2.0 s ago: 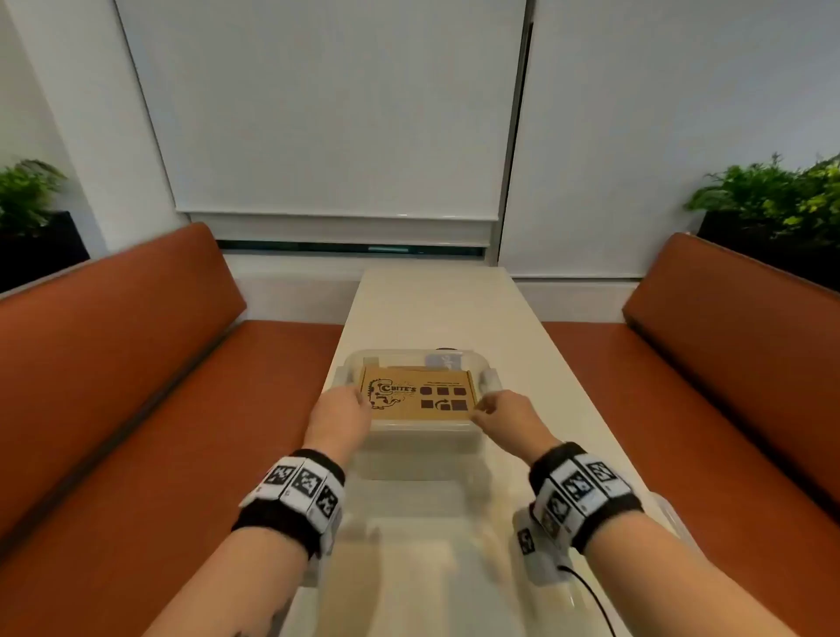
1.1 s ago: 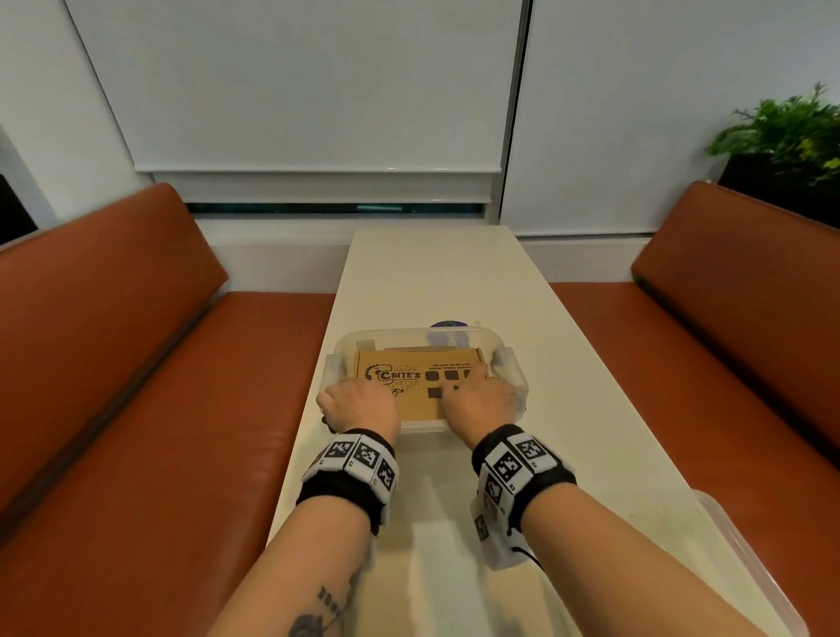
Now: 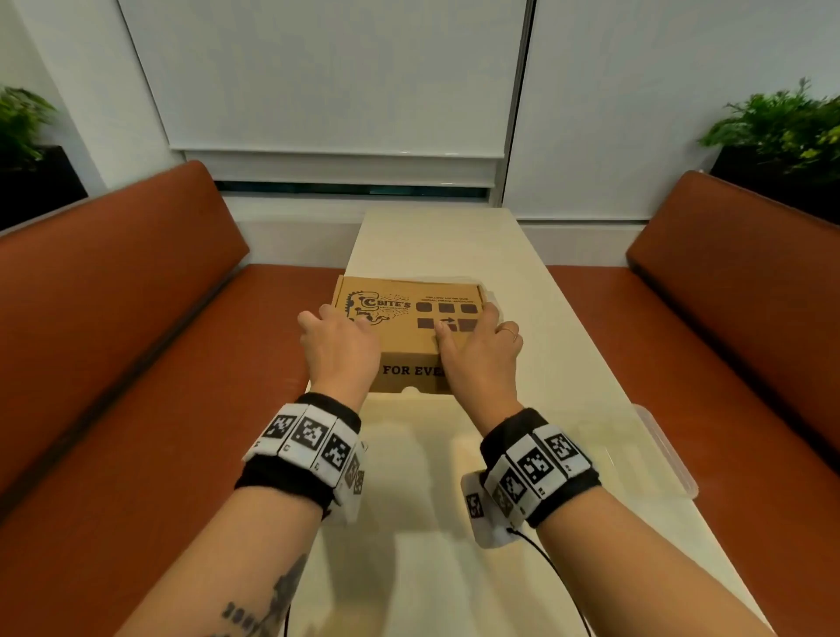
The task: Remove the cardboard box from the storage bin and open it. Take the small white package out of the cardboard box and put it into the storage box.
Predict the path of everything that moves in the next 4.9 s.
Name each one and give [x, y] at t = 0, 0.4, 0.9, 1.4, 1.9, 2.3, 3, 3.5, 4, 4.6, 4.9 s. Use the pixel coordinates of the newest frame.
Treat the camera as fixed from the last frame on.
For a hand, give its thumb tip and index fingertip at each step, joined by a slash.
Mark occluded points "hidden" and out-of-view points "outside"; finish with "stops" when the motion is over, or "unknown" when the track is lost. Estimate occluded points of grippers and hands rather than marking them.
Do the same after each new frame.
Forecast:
brown cardboard box: [409, 331] [404, 412] [398, 452] [394, 456] [394, 435] [396, 418] [399, 431] stops
bunch of white stick packets: hidden hidden hidden hidden hidden hidden hidden hidden hidden [407, 469] [420, 441]
left hand: [357, 314]/[335, 317] [354, 403]/[328, 402] [354, 451]/[334, 447] [335, 389]/[318, 419] [324, 359]/[322, 332] [319, 319]/[322, 317] [333, 346]/[329, 350] [352, 381]/[339, 406] [352, 430]/[348, 416] [368, 448]/[375, 437] [377, 433]/[376, 427]
right hand: [442, 319]/[484, 300] [439, 405]/[481, 379] [427, 452]/[461, 429] [412, 425]/[451, 386] [471, 357]/[462, 343] [470, 317]/[464, 319] [473, 350]/[478, 336] [449, 398]/[455, 409] [390, 508]/[407, 460] [408, 502]/[421, 483] [410, 457]/[419, 447]

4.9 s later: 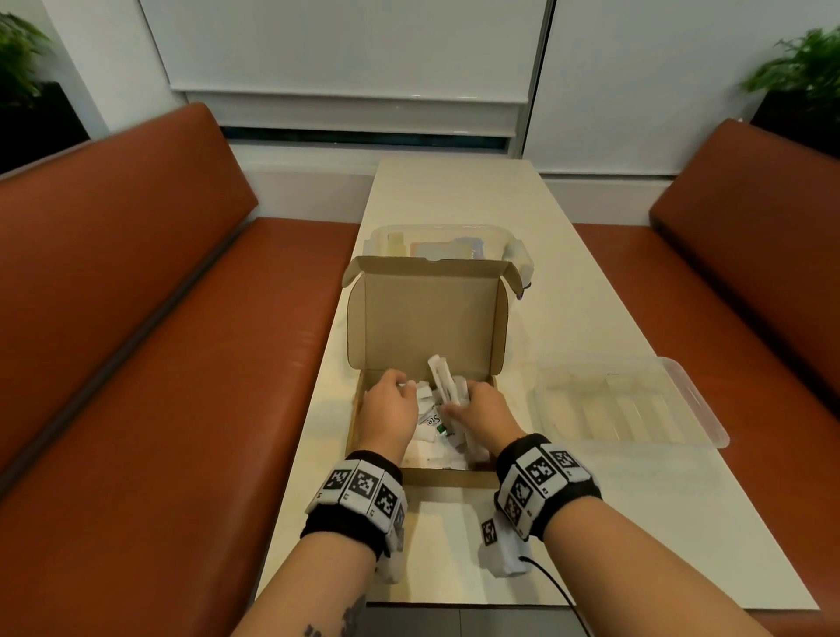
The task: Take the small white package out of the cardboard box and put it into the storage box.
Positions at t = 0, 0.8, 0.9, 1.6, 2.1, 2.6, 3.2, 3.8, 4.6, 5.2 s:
bunch of white stick packets: [448, 387] [416, 374] [424, 374] [403, 370] [479, 357] [559, 379] [545, 351] [523, 373] [520, 363] [529, 351]
white stick packet: hidden [487, 398] [498, 400] [498, 392] [549, 379] [600, 367] [596, 394] [581, 402] [563, 413] [563, 413]
left hand: [406, 378]/[404, 373] [414, 360]/[417, 358] [425, 358]/[426, 358] [405, 353]/[408, 349] [478, 340]/[484, 347] [592, 378]/[578, 378] [562, 353]/[559, 355] [541, 385]/[526, 383] [520, 358]/[529, 366] [544, 346]/[544, 352]
right hand: [439, 403]/[446, 394] [470, 352]/[450, 357] [479, 346]/[457, 354] [455, 375]/[457, 385] [550, 336]/[509, 354] [597, 343]/[583, 341] [577, 374]/[573, 380] [544, 406]/[545, 393] [561, 375]/[552, 375] [572, 365]/[581, 354]

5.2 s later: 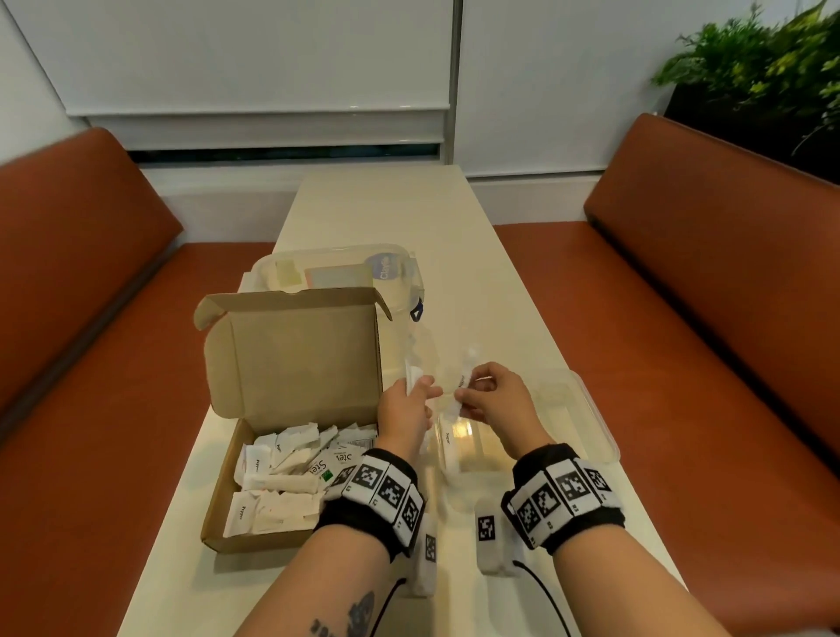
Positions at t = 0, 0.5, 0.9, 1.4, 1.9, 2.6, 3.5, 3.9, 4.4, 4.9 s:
white stick packet: [465, 381] [465, 384] [467, 421] [462, 432] [457, 443] stops
white stick packet: hidden hidden hidden hidden hidden hidden [460, 386] [452, 379] [451, 373] [465, 421]
left hand: [429, 375]/[433, 380] [437, 381]/[445, 382] [430, 388]/[424, 382] [430, 405]/[427, 405] [430, 408]/[429, 407] [411, 373]/[428, 377] [426, 385]/[437, 381] [434, 380]/[439, 381] [439, 377]/[439, 383] [430, 397]/[425, 394]
right hand: [457, 393]/[465, 380] [471, 369]/[475, 360] [465, 422]/[467, 410] [467, 416]/[456, 415] [461, 438]/[449, 419] [435, 392]/[434, 402] [468, 390]/[466, 389] [468, 374]/[470, 368] [469, 359]/[469, 360] [468, 414]/[470, 421]

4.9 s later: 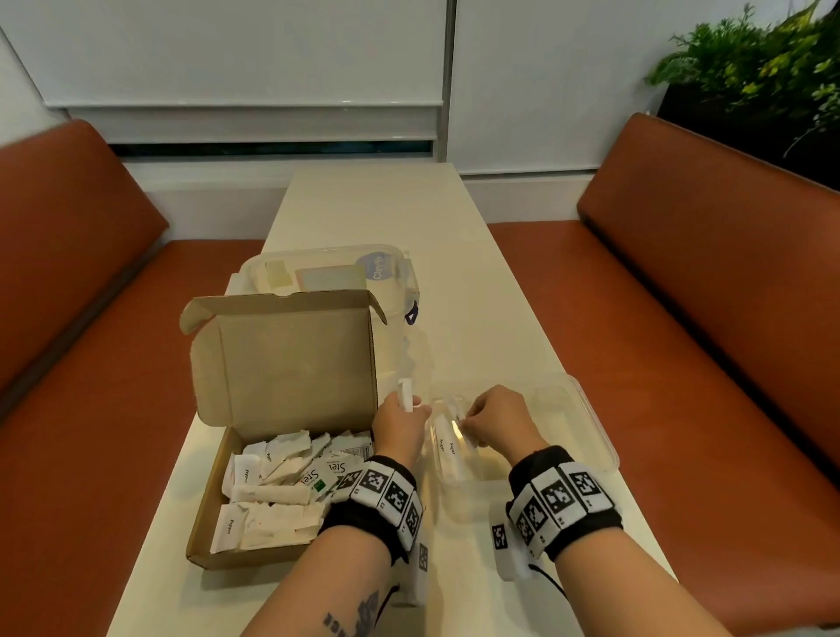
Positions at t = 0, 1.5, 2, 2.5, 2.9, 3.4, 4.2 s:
bunch of white stick packets: [406, 394] [412, 397] [411, 366] [407, 378] [422, 387] [405, 391] [407, 402]
white stick packet: [462, 428] [463, 443] stops
white stick packet: hidden hidden hidden [439, 376] [468, 376] [459, 394] [460, 434]
left hand: [425, 403]/[421, 400] [429, 408]/[426, 409] [416, 375]/[432, 378] [418, 369]/[435, 375] [448, 375]/[450, 376] [431, 392]/[427, 392] [429, 410]/[426, 412]
right hand: [465, 420]/[467, 428] [451, 446]/[445, 419] [448, 388]/[447, 397] [456, 379]/[455, 374] [466, 354]/[477, 364] [456, 398]/[466, 393] [456, 442]/[447, 418]

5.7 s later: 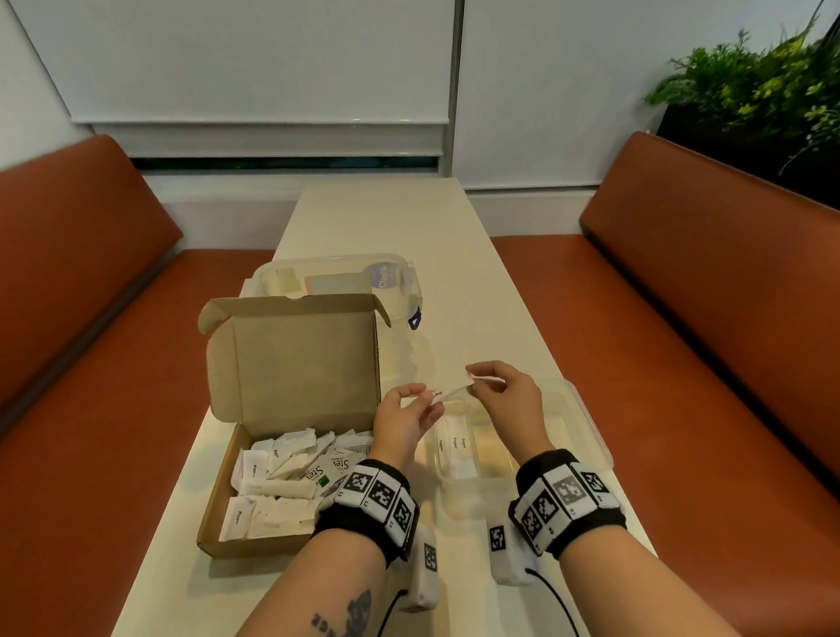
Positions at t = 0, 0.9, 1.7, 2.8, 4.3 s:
white stick packet: [454, 390] [450, 380] [446, 447] hidden hidden
left hand: [430, 394]/[428, 388] [444, 390]/[444, 385] [428, 417]/[426, 408] [429, 417]/[423, 418] [297, 379]/[307, 390]
right hand: [476, 385]/[467, 372] [470, 354]/[462, 341] [445, 433]/[445, 428] [426, 415]/[436, 417] [302, 408]/[315, 395]

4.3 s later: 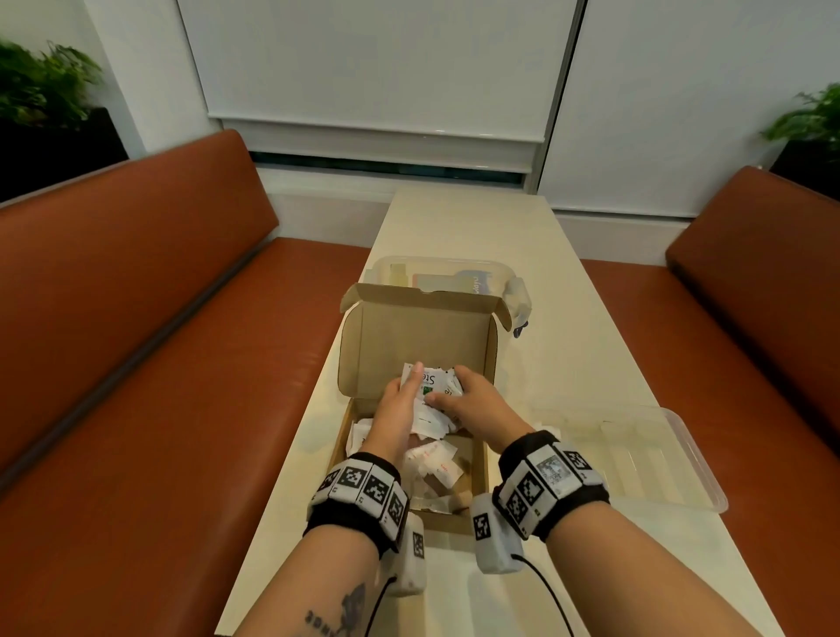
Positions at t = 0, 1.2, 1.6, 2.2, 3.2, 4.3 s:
bunch of white Stevia sachets: [430, 398] [431, 410] [458, 407] [546, 420] [579, 433] [578, 432]
white and green Stevia sachet: hidden hidden [483, 395] [568, 390] [645, 455] [644, 457]
left hand: [422, 365]/[421, 378] [436, 400]/[437, 388] [464, 400]/[464, 387] [559, 415]/[551, 397] [590, 432]/[582, 417] [586, 432]/[584, 415]
right hand: [425, 393]/[433, 384] [443, 416]/[453, 407] [493, 392]/[490, 396] [586, 384]/[576, 385] [659, 443]/[635, 439] [664, 455]/[640, 456]

